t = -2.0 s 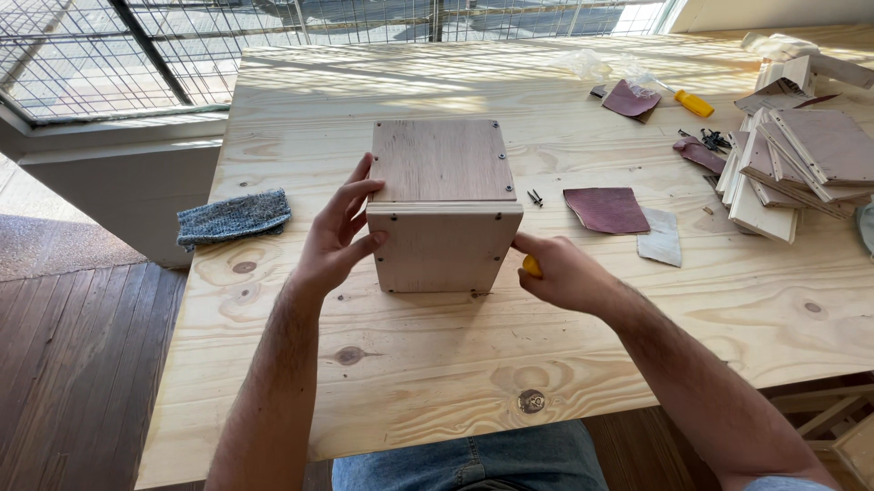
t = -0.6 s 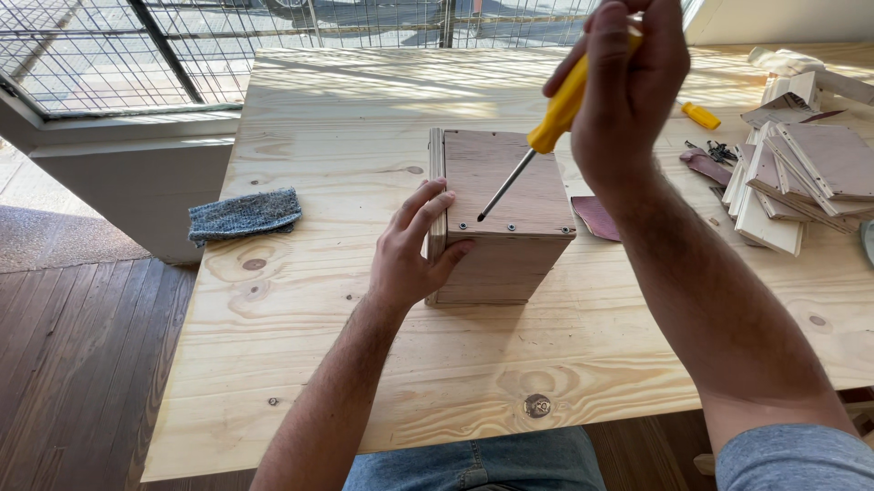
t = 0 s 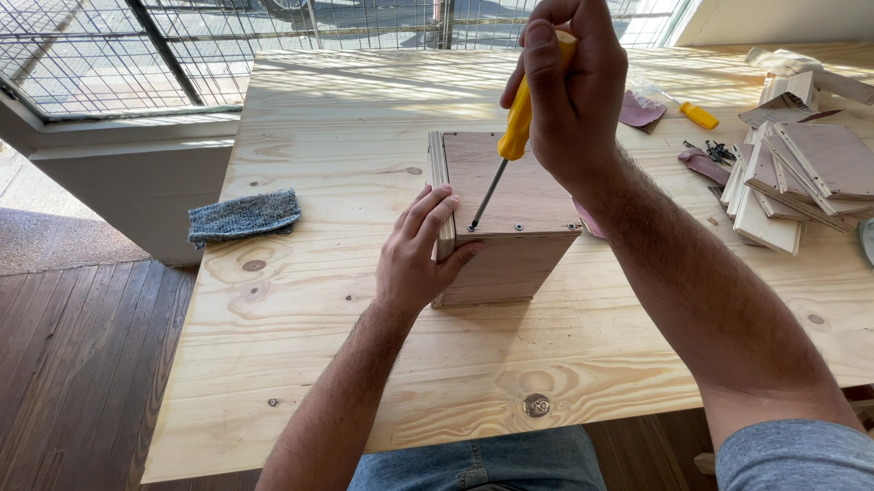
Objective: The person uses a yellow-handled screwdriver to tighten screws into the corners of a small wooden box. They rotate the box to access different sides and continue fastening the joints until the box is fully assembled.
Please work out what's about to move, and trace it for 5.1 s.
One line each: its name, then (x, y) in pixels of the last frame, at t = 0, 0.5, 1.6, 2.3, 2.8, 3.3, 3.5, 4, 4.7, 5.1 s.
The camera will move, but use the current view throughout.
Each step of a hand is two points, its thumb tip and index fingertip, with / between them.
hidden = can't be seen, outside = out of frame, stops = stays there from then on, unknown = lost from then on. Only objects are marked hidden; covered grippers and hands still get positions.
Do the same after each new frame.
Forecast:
long yellow-handled screwdriver: (516, 131) (507, 133) (495, 134) (493, 138) (496, 129) (495, 136) (495, 133) (498, 136) (506, 136) (514, 135)
left hand: (480, 241)/(455, 200) (485, 243)/(456, 202) (492, 236)/(481, 221) (489, 236)/(477, 220) (464, 223)/(482, 218) (475, 232)/(480, 221) (479, 231)/(480, 221) (470, 232)/(479, 222) (470, 232)/(478, 222) (463, 229)/(475, 223)
right hand: (541, 26)/(533, 38) (518, 33)/(511, 48) (448, 52)/(517, 75) (486, 90)/(475, 85) (465, 73)/(519, 74) (474, 89)/(493, 79) (455, 92)/(531, 77) (490, 89)/(494, 86) (509, 104)/(479, 78) (488, 138)/(483, 60)

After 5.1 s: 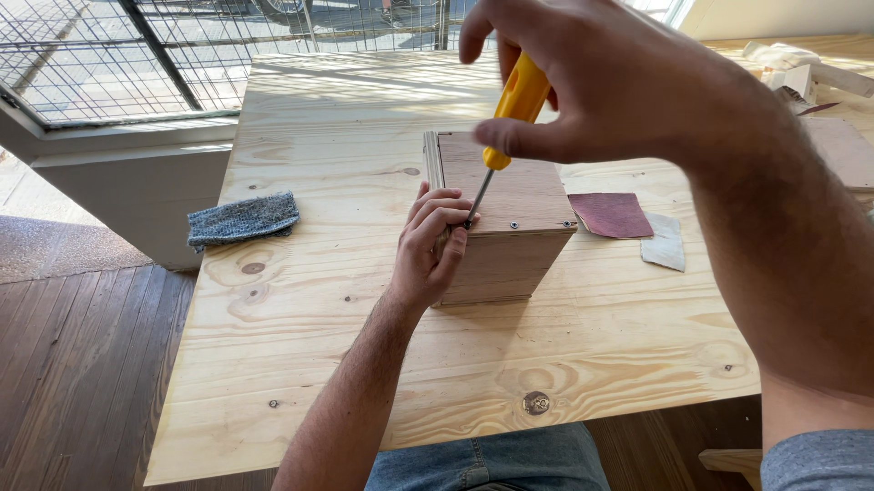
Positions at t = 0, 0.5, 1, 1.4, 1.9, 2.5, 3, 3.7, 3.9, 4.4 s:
long yellow-handled screwdriver: (505, 135) (503, 132) (489, 135) (508, 132) (512, 127) (519, 131) (511, 126) (526, 128) (501, 125) (511, 123)
right hand: (480, 139)/(473, 61) (480, 77)/(514, 73) (487, 109)/(464, 78) (502, 75)/(485, 49) (493, 65)/(500, 45) (517, 78)/(522, 74) (491, 78)/(502, 65) (489, 79)/(511, 56) (502, 101)/(478, 74) (501, 74)/(489, 28)

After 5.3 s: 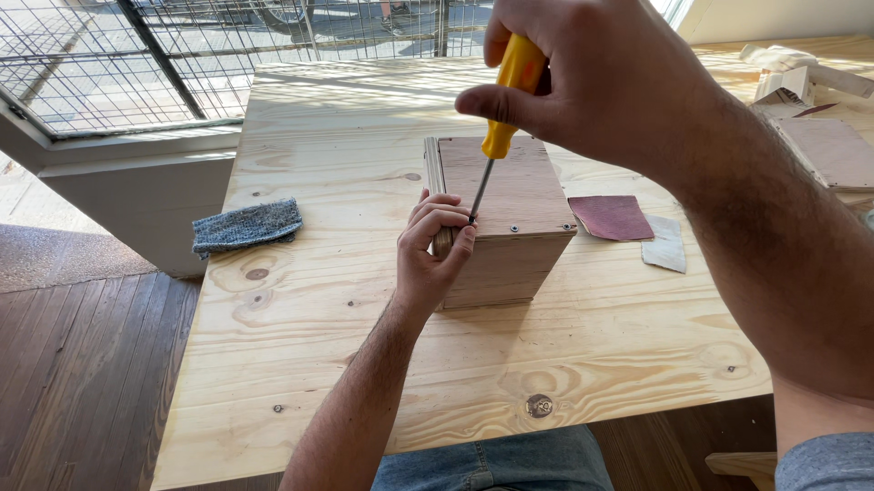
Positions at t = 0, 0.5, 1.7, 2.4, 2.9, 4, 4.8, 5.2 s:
small plywood box: (498, 222) (500, 222) (498, 223) (495, 224) (498, 220) (480, 218) (463, 207) (460, 207)
long yellow-handled screwdriver: (501, 127) (493, 126) (496, 117) (489, 204) (598, 149) (572, 310) (635, 185) (544, 122)
small black screw: (471, 221) (471, 219) (471, 219) (461, 215) (565, 160) hidden hidden hidden
left hand: (472, 229)/(469, 229) (472, 230)/(469, 227) (466, 228)/(472, 227) (475, 226)/(465, 224) (496, 241)/(471, 224) (475, 235)/(450, 220) (466, 225)/(440, 217) (465, 226)/(438, 217)
right hand: (469, 107)/(497, 67) (492, 124)/(470, 64) (476, 100)/(468, 30) (457, 220)/(480, 215) (569, 164)/(577, 158) (531, 291)/(509, 281) (688, 137)/(698, 118) (573, 43)/(576, 26)

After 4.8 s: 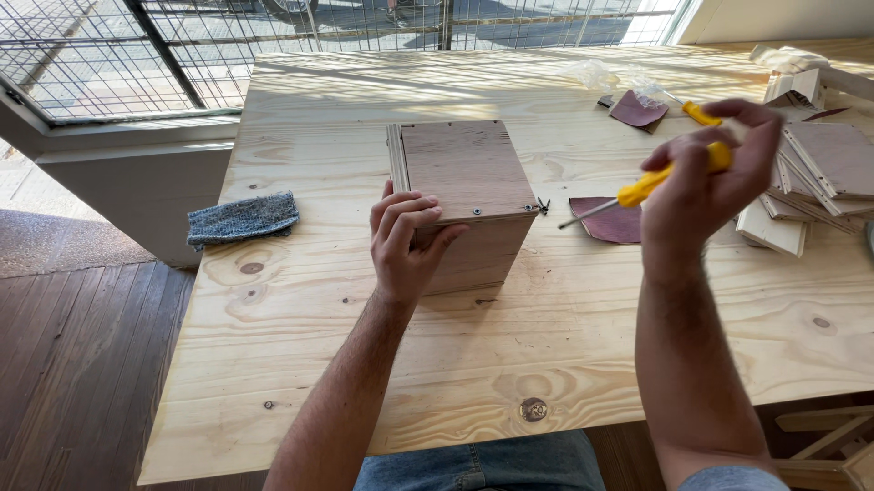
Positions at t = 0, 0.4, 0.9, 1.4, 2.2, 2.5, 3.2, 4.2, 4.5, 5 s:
long yellow-handled screwdriver: (639, 191) (547, 124) (522, 120) (497, 121) (498, 125) (506, 125) (503, 121) (507, 122) (496, 129) (509, 122)
left hand: (465, 226)/(438, 217) (463, 227)/(436, 217) (465, 226)/(438, 218) (480, 219)/(472, 200) (489, 205)/(483, 202) stops
right hand: (696, 143)/(706, 123) (579, 42)/(582, 25) (533, 45)/(531, 26) (476, 25)/(519, 68) (477, 74)/(519, 83) (456, 66)/(548, 81) (465, 79)/(532, 67) (511, 70)/(515, 67) (488, 87)/(488, 80) (491, 74)/(517, 66)

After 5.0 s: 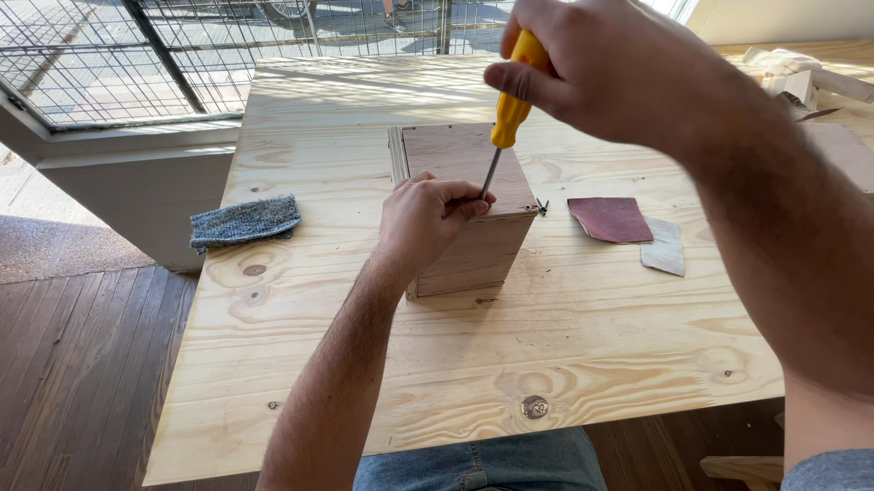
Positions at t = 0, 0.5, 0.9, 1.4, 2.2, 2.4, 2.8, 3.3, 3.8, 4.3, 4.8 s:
right hand: (492, 74)/(517, 66) (489, 76)/(516, 69) (499, 65)/(520, 70) (497, 89)/(503, 88) (500, 89)/(501, 81) (507, 102)/(510, 55) (493, 119)/(525, 74) (477, 72)/(551, 70) (503, 98)/(494, 83) (497, 77)/(472, 45) (485, 75)/(519, 61)

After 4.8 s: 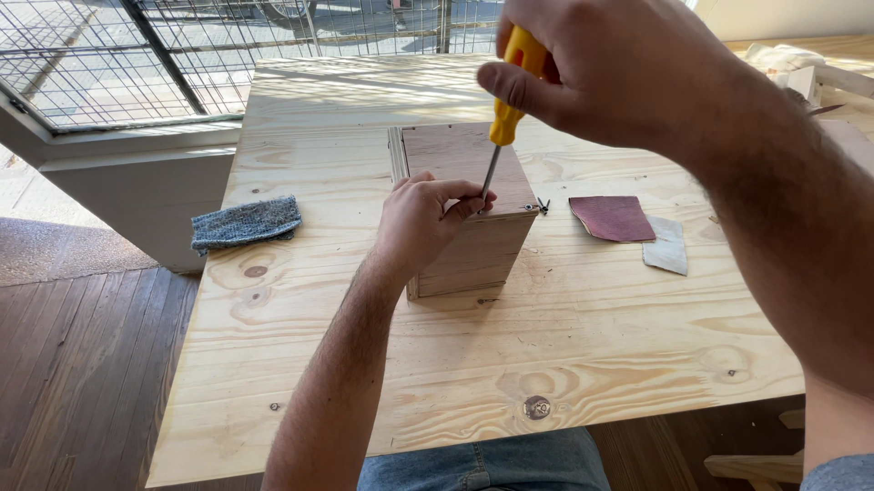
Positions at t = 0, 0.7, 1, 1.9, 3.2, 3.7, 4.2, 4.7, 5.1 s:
long yellow-handled screwdriver: (507, 117) (511, 119) (510, 118) (521, 114) (520, 105) (516, 106) (522, 103) (535, 124) (547, 153)
small black screw: hidden (487, 202) (485, 201) (487, 200) (487, 199) (486, 199) (484, 201) (482, 194) (513, 165)
left hand: (486, 202)/(490, 198) (490, 202)/(486, 198) (491, 204)/(490, 196) (492, 205)/(491, 198) (494, 205)/(483, 200) (489, 206)/(484, 198) (486, 208)/(483, 206) (495, 199)/(476, 202) (505, 234)/(481, 184)
right hand: (485, 74)/(520, 61) (507, 94)/(515, 63) (530, 102)/(502, 59) (488, 90)/(543, 62) (509, 48)/(518, 48) (491, 79)/(524, 59) (521, 76)/(505, 52) (488, 145)/(504, 145) (517, 163)/(521, 164)

